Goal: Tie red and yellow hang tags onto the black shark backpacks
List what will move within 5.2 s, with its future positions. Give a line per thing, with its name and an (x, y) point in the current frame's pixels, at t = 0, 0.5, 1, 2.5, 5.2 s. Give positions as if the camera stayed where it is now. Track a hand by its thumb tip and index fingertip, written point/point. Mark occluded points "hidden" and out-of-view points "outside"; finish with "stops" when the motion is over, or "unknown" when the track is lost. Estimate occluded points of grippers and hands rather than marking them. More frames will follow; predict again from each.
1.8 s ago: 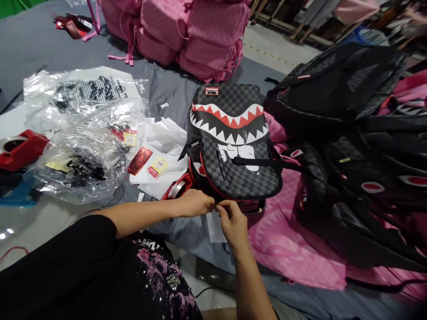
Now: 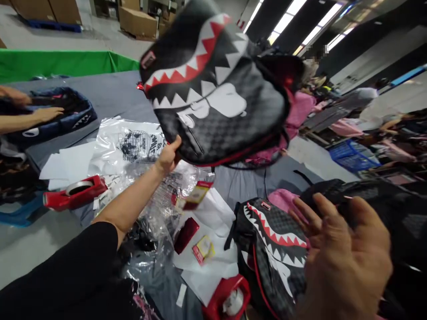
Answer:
black checkered shark backpack: (213, 89) (164, 111) (131, 125) stops
red and yellow hang tag bunch: (193, 196) (171, 155) stops
clear plastic bag of tags: (152, 222) (152, 222) (152, 222) (152, 222) (170, 208)

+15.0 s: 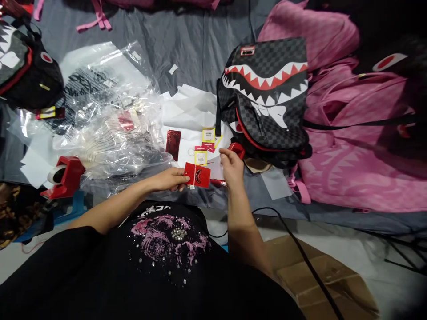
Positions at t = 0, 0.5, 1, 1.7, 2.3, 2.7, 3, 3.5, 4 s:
red and yellow hang tag bunch: (197, 175) (223, 176) (251, 195) (236, 186) (230, 188) (241, 198) (252, 205) (268, 215) (283, 227)
shiny dark red hang tag: (173, 145) (173, 145) (173, 145) (173, 145) (186, 152) (215, 174) (224, 181) (251, 186) (264, 188)
left hand: (191, 179)/(187, 184) (213, 183)/(209, 186) (233, 195)/(230, 194) (185, 153)/(170, 143) (184, 151)/(184, 152) (222, 169)/(216, 158) (225, 181)/(230, 171) (258, 189)/(261, 182) (279, 201)/(269, 199)
right hand: (220, 155)/(217, 150) (247, 171)/(244, 170) (259, 170)/(256, 175) (251, 160)/(247, 162) (235, 164)/(231, 164) (241, 166)/(232, 169) (249, 174)/(240, 177) (265, 188)/(260, 193) (270, 202)/(264, 207)

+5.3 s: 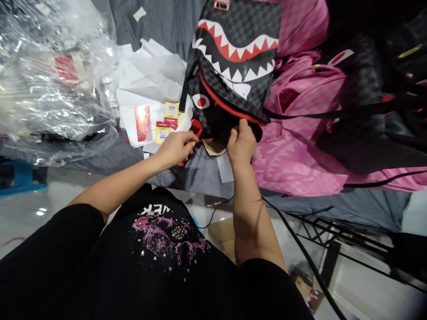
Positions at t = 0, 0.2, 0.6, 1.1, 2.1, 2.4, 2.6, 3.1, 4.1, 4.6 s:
red and yellow hang tag bunch: (185, 158) (180, 156) (183, 153) (181, 149) (196, 142) (197, 145) (199, 150) (211, 145) (204, 146) (207, 146)
left hand: (193, 144)/(199, 144) (195, 130)/(201, 131) (196, 123)/(202, 122) (197, 122)/(204, 123) (198, 135)/(210, 124) (205, 131)/(207, 129) (208, 135)/(207, 134) (213, 138)/(215, 140) (214, 137)/(211, 137) (213, 137)/(213, 139)
right hand: (231, 131)/(234, 120) (229, 128)/(225, 124) (221, 129)/(219, 128) (221, 130)/(219, 125) (221, 134)/(218, 135) (219, 138)/(220, 138) (217, 138)/(223, 142) (219, 132)/(222, 135) (218, 133)/(217, 134) (218, 132)/(218, 134)

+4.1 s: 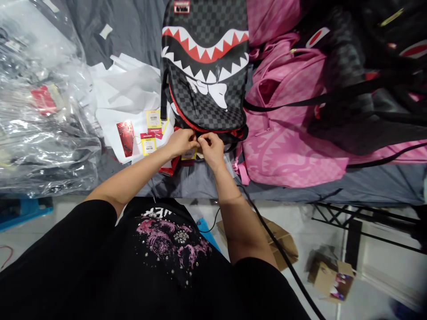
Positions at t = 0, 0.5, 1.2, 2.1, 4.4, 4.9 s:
left hand: (197, 144)/(194, 143) (196, 144)/(197, 146) (194, 142)/(194, 144) (196, 143)/(195, 143) (100, 156)/(99, 149) (104, 157)/(106, 153)

